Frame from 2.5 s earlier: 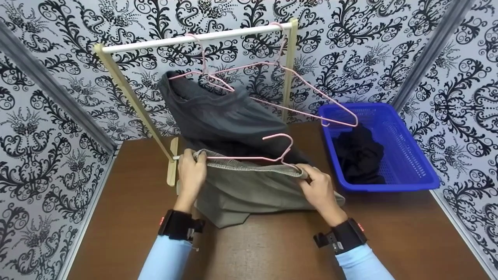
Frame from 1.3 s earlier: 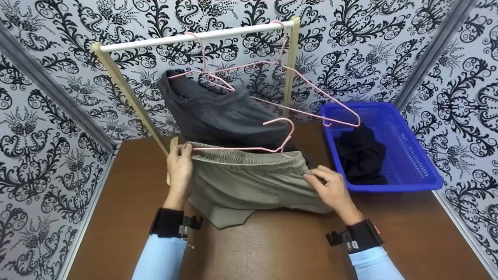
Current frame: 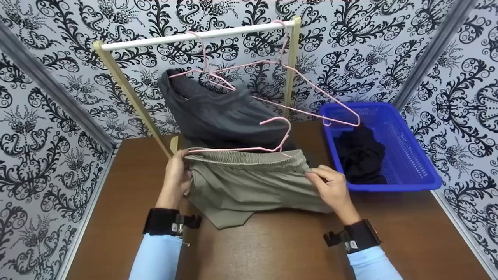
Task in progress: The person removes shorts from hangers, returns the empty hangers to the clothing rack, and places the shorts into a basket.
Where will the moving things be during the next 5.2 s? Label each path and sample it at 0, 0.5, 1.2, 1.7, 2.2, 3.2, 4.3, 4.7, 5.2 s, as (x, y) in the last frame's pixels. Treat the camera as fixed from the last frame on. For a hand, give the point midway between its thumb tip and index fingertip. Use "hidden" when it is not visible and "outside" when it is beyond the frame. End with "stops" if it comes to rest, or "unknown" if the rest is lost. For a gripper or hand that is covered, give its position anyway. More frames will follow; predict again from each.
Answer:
khaki shorts: (251, 184) (251, 184) (252, 191) (255, 191) (257, 189) (260, 188) (259, 191) stops
left hand: (192, 153) (193, 155) (202, 166) (201, 167) (205, 165) (211, 161) (217, 145) (229, 141) (234, 144)

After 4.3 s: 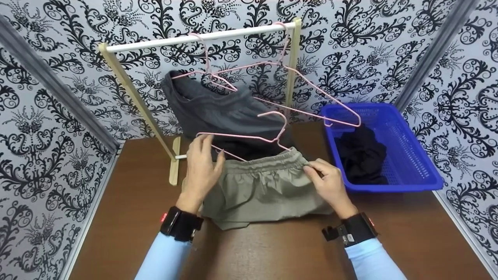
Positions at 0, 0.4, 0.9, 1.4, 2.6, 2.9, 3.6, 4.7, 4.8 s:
pink wire hanger: (266, 152) (263, 154) (260, 157) (260, 158) (258, 161) (255, 160) (247, 157) (233, 150) (232, 149)
left hand: (219, 145) (231, 141) (236, 144) (237, 147) (234, 153) (229, 152) (218, 149) (200, 141) (199, 140)
right hand: (306, 170) (304, 171) (302, 172) (301, 172) (304, 168) (307, 166) (316, 165) (323, 165) (323, 165)

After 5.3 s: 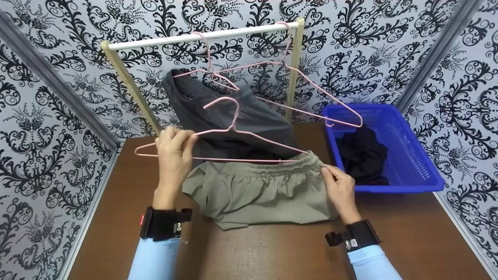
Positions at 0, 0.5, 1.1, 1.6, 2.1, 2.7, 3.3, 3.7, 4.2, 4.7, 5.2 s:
pink wire hanger: (230, 145) (230, 144) (235, 151) (241, 158) (247, 163) (251, 161) (256, 161) (263, 152) (274, 136) (289, 124) (304, 113)
left hand: (197, 138) (198, 138) (204, 144) (211, 150) (217, 156) (220, 150) (228, 146) (229, 140) (228, 145) (228, 149) (228, 151)
right hand: (324, 170) (322, 177) (318, 185) (319, 196) (325, 187) (323, 179) (322, 186) (328, 179) (338, 171) (349, 164) (363, 160)

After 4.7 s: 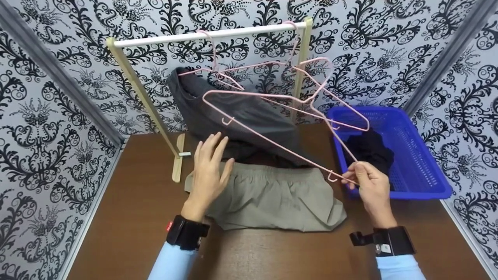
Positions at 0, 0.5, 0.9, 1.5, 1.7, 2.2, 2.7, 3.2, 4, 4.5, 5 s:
pink wire hanger: (294, 126) (310, 115) (327, 107) (322, 105) (317, 103) (300, 94) (289, 83) (284, 77) (278, 90) stops
left hand: (231, 150) (231, 152) (232, 153) (233, 157) (232, 157) (231, 156) (230, 155) (231, 154) (231, 156) (230, 157) (237, 161)
right hand: (354, 168) (368, 165) (380, 161) (376, 157) (372, 155) (362, 143) (355, 130) (348, 122) (337, 125) (335, 128) (343, 135)

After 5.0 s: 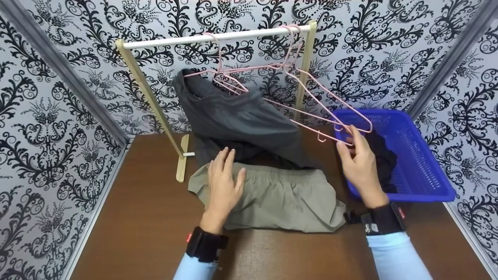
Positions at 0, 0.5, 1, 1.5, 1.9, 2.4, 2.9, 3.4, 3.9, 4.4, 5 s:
left hand: (241, 160) (251, 166) (259, 171) (262, 177) (260, 179) (258, 180) (257, 184) (254, 187) (252, 187) (248, 185) (246, 183)
right hand: (346, 136) (335, 157) (320, 166) (309, 175) (295, 180) (282, 180) (273, 187) (267, 190) (268, 192) (276, 190) (290, 183)

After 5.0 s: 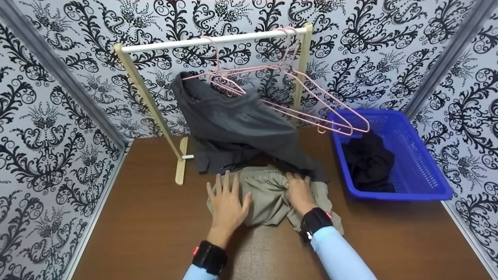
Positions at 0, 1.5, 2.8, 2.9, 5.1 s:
khaki shorts: (274, 198) (295, 196) (322, 188) (324, 186) hidden
left hand: (245, 185) (252, 185) (263, 180) (264, 180) (269, 172)
right hand: (289, 184) (323, 181) (355, 165) (358, 164) unknown

